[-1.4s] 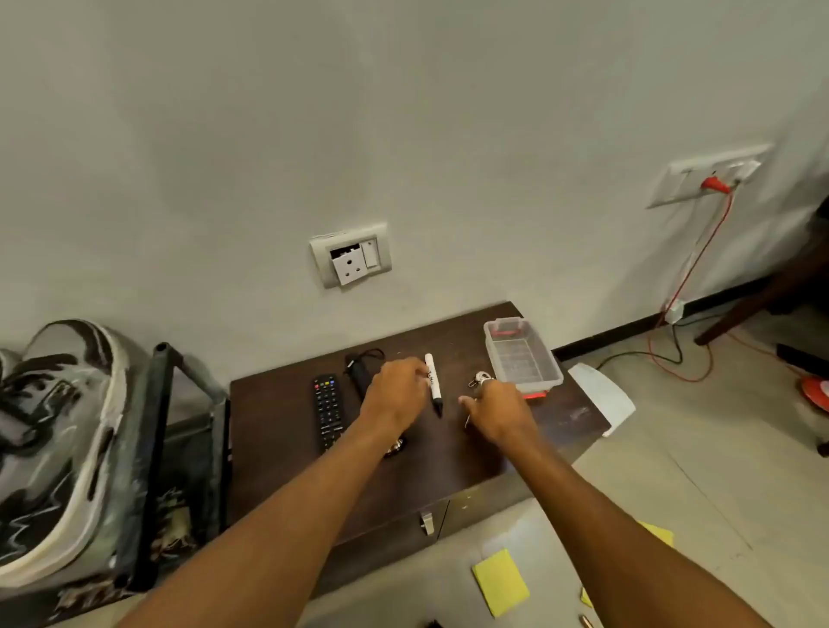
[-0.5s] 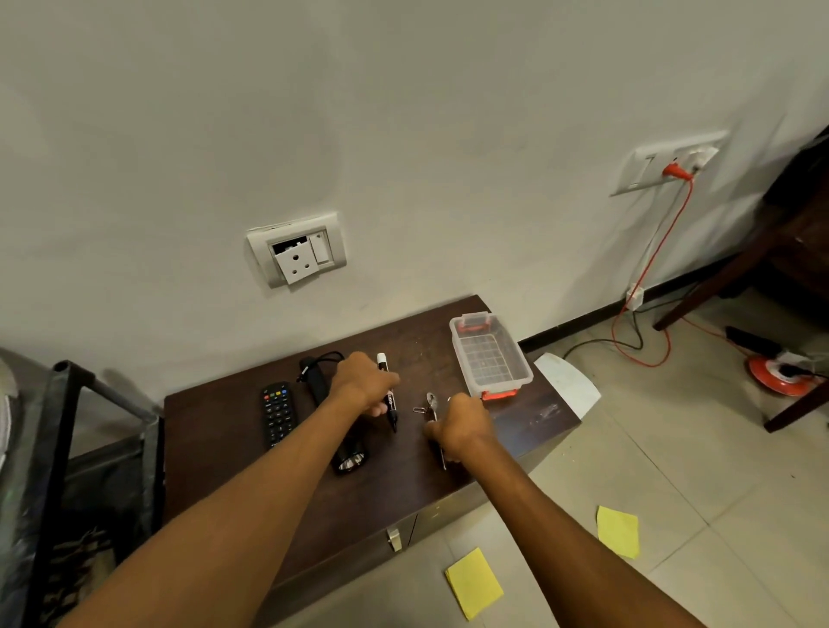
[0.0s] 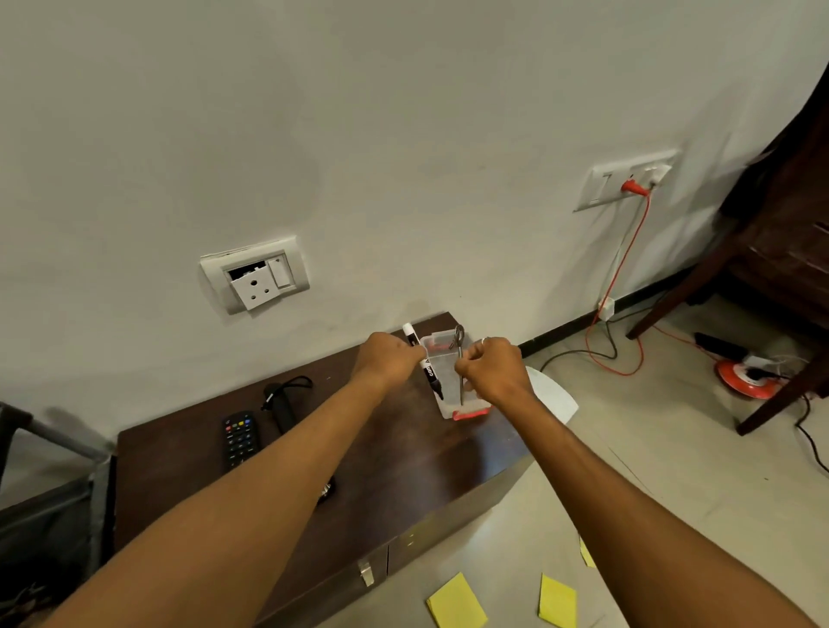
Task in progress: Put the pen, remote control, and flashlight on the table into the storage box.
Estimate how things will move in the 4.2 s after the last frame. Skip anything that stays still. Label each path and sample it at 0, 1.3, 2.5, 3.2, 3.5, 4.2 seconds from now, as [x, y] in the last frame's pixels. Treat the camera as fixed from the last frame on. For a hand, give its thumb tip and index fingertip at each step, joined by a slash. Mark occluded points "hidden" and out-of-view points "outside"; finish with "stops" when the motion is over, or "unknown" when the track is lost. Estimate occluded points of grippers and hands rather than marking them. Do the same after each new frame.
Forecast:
white and black marker pen: [424, 360] hidden [435, 384] hidden hidden hidden
metal key with ring: [460, 360] hidden [454, 381] hidden hidden hidden
black remote control: [241, 444] [241, 444] [286, 449] [445, 356] [442, 362] [444, 373]
black flashlight: [290, 425] [290, 425] [335, 422] [482, 331] [471, 342] [464, 357]
left hand: [422, 353]/[405, 366] [350, 358]/[325, 406] [284, 420]/[274, 436] [445, 339]/[440, 334] [444, 347]/[438, 349] [446, 361]/[438, 353]
right hand: [460, 368]/[462, 376] [432, 366]/[436, 371] [341, 410]/[351, 418] [480, 330]/[484, 322] [467, 340]/[472, 331] [464, 360]/[478, 345]

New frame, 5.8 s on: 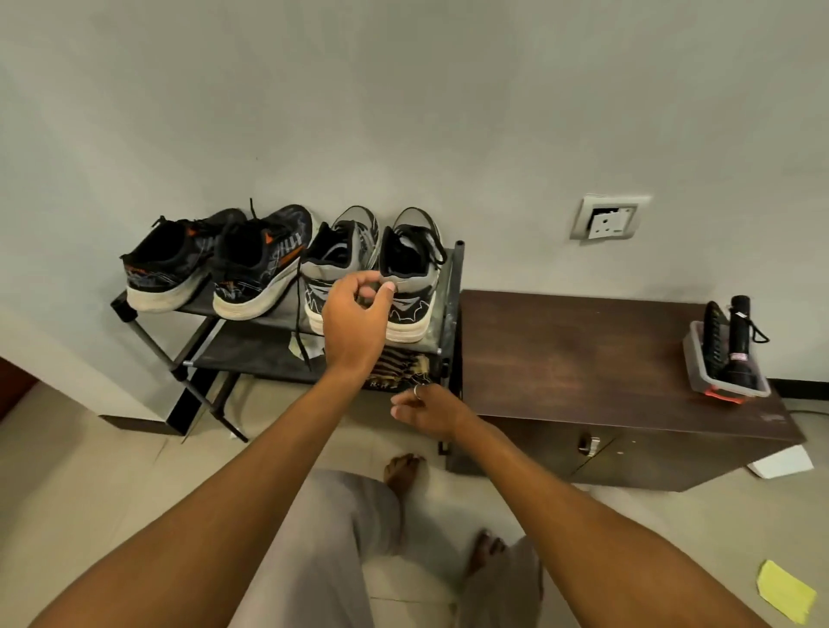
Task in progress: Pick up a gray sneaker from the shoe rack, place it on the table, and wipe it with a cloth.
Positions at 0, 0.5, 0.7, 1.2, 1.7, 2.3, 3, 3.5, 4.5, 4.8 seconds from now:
gray sneaker: [411, 274] [411, 274] [411, 274] [408, 273] [471, 270] [544, 342] [532, 355] stops
checkered cloth: [395, 369] [390, 377] [388, 380] [381, 390] [494, 390] [606, 397] [559, 378] [557, 397] [553, 384] [554, 393]
left hand: [391, 282]/[383, 277] [392, 292]/[387, 267] [399, 291]/[390, 266] [419, 287]/[403, 280] [492, 277]/[468, 275] [574, 358]/[559, 352] [572, 346]/[571, 315] [568, 344]/[576, 317] stops

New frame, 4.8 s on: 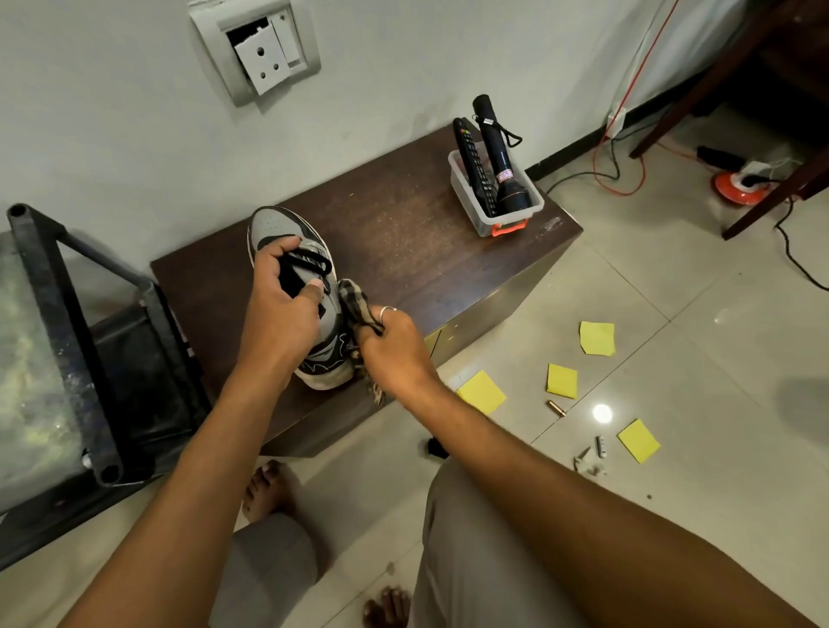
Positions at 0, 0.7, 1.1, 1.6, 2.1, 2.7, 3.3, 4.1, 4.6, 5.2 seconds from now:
checkered cloth: [359, 321] [347, 330] [330, 296] [328, 312] [387, 335] [328, 281] [330, 291] [328, 295] [334, 308] [323, 278]
left hand: [313, 279]/[299, 237] [309, 280]/[296, 236] [298, 282]/[290, 240] [279, 271]/[292, 246] [296, 261]/[305, 262] [291, 273]/[286, 246] [287, 275]/[283, 237] [286, 275]/[284, 238] [289, 276]/[291, 240] [287, 278]/[294, 245]
right hand: [364, 328]/[344, 330] [343, 334]/[328, 336] [333, 305]/[317, 288] [340, 320]/[317, 302] [385, 334]/[367, 331] [336, 286]/[321, 285] [344, 308]/[329, 303] [337, 309]/[318, 310] [340, 324]/[323, 322] [333, 292]/[313, 282]

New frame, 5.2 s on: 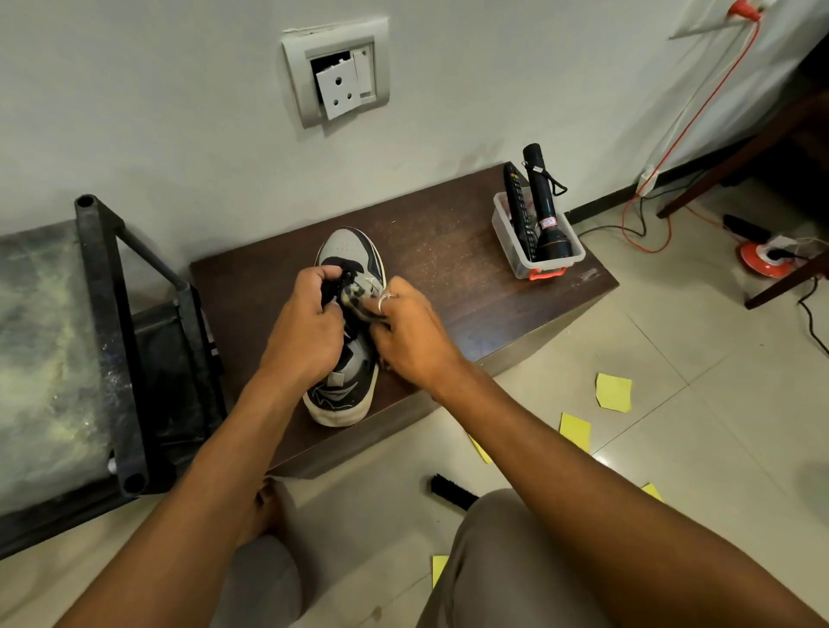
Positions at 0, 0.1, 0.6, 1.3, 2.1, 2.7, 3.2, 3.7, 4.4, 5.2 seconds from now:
checkered cloth: [364, 303] [362, 293] [365, 303] [372, 348] [404, 296] [365, 278] [374, 263] [389, 302] [402, 359] [371, 367]
right hand: [372, 318]/[353, 306] [371, 309]/[353, 300] [368, 320]/[350, 309] [378, 357]/[362, 348] [405, 299]/[390, 298] [381, 285]/[365, 280] [384, 278]/[366, 265] [399, 299]/[378, 302] [405, 344]/[387, 348] [376, 371]/[358, 366]

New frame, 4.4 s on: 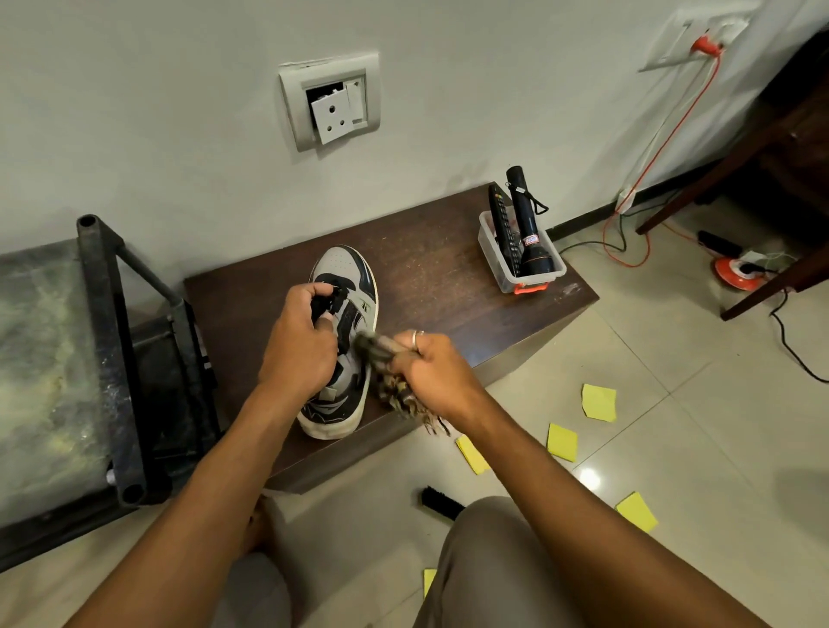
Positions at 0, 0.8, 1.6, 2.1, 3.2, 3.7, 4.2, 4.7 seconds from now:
gray sneaker: [338, 342] [337, 343] [337, 343] [337, 345] [327, 350] stops
checkered cloth: [392, 370] [363, 379] [373, 351] [376, 379] [353, 383] [346, 347] [340, 319] [369, 311]
right hand: [395, 356]/[378, 360] [368, 382]/[350, 378] [376, 344]/[352, 341] [385, 372]/[356, 374] [365, 373]/[334, 363] [363, 352]/[329, 324] [360, 338]/[336, 309] [383, 318]/[363, 289]

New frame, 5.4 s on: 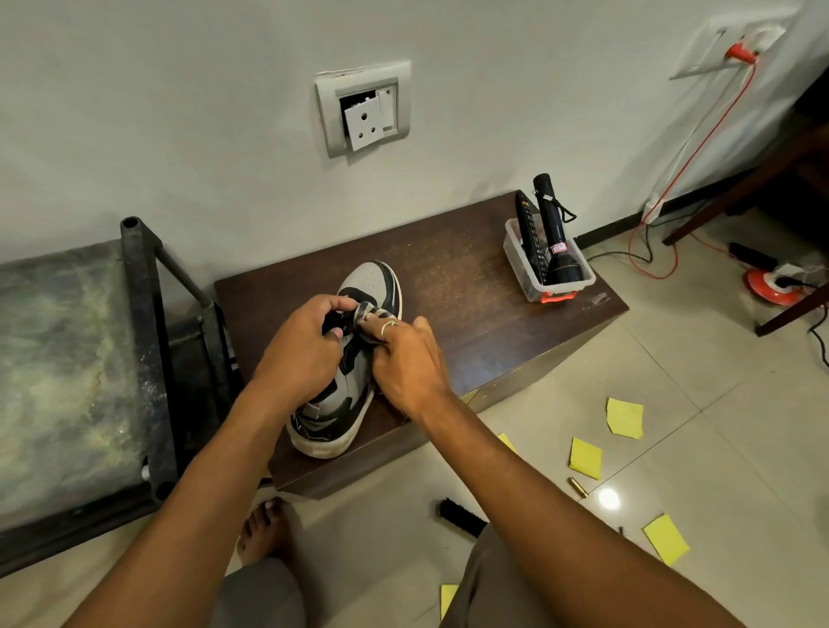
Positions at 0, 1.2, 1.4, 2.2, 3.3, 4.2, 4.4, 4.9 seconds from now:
checkered cloth: [367, 322] [386, 285] [394, 318] [382, 286] [391, 324] [382, 342] [372, 313] [396, 309]
left hand: [335, 326]/[355, 300] [372, 337]/[363, 313] [374, 335]/[364, 318] [370, 335]/[365, 314] [366, 331]/[364, 314] [353, 332]/[363, 310] stops
right hand: [384, 345]/[355, 313] [390, 291]/[382, 287] [396, 319]/[383, 308] [394, 288]/[382, 292] [395, 322]/[379, 317] [382, 327]/[362, 312] [386, 314]/[364, 300] [401, 298]/[389, 288]

